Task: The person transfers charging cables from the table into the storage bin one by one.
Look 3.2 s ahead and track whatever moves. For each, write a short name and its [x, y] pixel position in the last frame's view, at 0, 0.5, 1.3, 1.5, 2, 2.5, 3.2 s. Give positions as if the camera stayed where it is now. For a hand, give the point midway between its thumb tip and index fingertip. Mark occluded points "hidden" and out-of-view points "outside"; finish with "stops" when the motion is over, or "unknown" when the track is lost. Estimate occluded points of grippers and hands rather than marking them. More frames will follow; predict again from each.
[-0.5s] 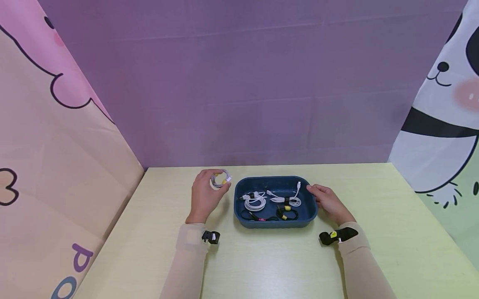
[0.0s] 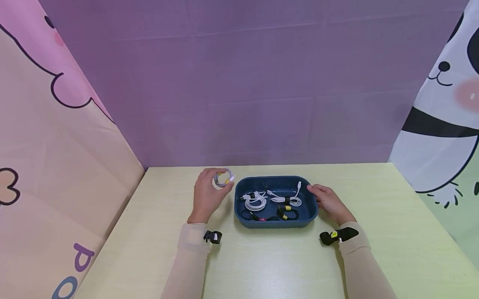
coiled white cable with yellow tie: [223, 179] [229, 180] [237, 181] [238, 182] [241, 184] [244, 186] [249, 188]
left hand: [223, 176] [229, 178] [236, 181] [238, 182] [241, 184] [243, 186] [247, 188]

